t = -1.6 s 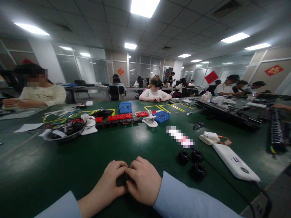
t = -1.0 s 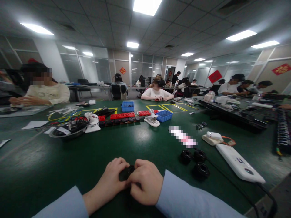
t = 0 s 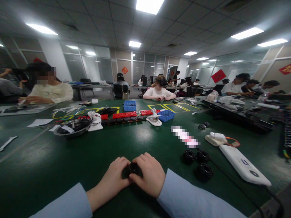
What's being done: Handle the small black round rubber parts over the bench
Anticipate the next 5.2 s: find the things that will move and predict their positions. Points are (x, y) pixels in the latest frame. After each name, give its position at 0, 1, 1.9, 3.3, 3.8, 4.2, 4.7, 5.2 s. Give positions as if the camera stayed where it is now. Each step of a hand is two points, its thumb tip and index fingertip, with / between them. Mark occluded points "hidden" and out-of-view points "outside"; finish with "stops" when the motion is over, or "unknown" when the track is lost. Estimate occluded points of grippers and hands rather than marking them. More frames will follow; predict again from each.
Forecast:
black round rubber part: (132, 171) (128, 175) (133, 174) (127, 177) (132, 174) (132, 174) (130, 177) (127, 177)
left hand: (132, 177)/(130, 173) (132, 180)/(130, 176) (135, 181)/(129, 176) (134, 180)/(130, 178) (135, 182)/(131, 177) (135, 183)/(132, 176) (133, 181)/(131, 177) (133, 181)/(131, 178)
right hand: (131, 176)/(133, 167) (131, 190)/(133, 193) (129, 180)/(133, 172) (136, 183)/(128, 189) (130, 176)/(134, 171) (129, 178)/(133, 171) (138, 180)/(128, 178) (136, 185)/(130, 189)

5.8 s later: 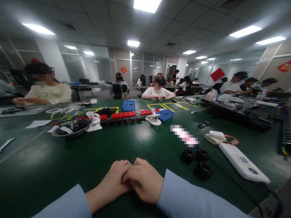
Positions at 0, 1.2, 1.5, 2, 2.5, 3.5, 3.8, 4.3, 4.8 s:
black round rubber part: (128, 180) (131, 174) (130, 175) (128, 178) (129, 175) (131, 174) (131, 174) (131, 180) (130, 175)
right hand: (133, 182)/(123, 186) (128, 178)/(132, 171) (129, 178)/(131, 170) (134, 185)/(126, 180) (132, 187)/(139, 190) (129, 178)/(131, 171) (129, 178)/(132, 172) (136, 184)/(124, 185) (132, 173)/(142, 179)

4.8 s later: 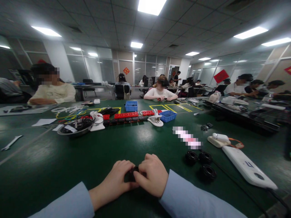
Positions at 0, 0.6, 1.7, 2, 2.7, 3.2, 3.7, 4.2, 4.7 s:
left hand: (138, 183)/(135, 175) (137, 183)/(134, 176) (131, 182)/(133, 178) (133, 181)/(134, 177) (137, 183)/(134, 176) (137, 182)/(134, 176) (132, 182)/(135, 175) (131, 181)/(133, 178) (138, 184)/(134, 175)
right hand: (135, 174)/(144, 180) (131, 179)/(133, 171) (136, 185)/(129, 188) (132, 188)/(140, 194) (130, 175)/(134, 163) (130, 181)/(134, 171) (136, 179)/(130, 175) (130, 189)/(128, 187) (131, 175)/(142, 182)

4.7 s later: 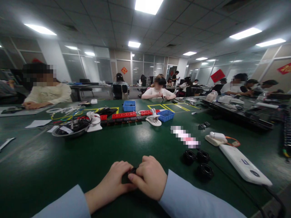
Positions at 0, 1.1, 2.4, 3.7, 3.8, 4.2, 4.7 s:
black round rubber part: (130, 176) (129, 178) (128, 177) (127, 181) (126, 182) (126, 181) (128, 177)
left hand: (136, 185)/(132, 176) (131, 183)/(132, 177) (134, 185)/(134, 174) (126, 184)/(130, 180) (126, 184)/(130, 180) (129, 183)/(131, 180) (132, 184)/(131, 179)
right hand: (129, 176)/(140, 183) (134, 180)/(127, 175) (129, 171)/(133, 160) (131, 187)/(125, 184) (132, 187)/(125, 184) (128, 188)/(125, 185) (135, 193)/(133, 195)

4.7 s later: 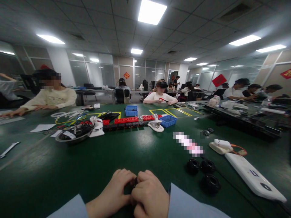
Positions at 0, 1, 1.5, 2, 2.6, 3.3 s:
right hand: (137, 205)/(136, 208) (129, 187)/(136, 170) (132, 189)/(134, 182) (134, 200)/(130, 198) (129, 209)/(135, 208) (135, 174)/(142, 186)

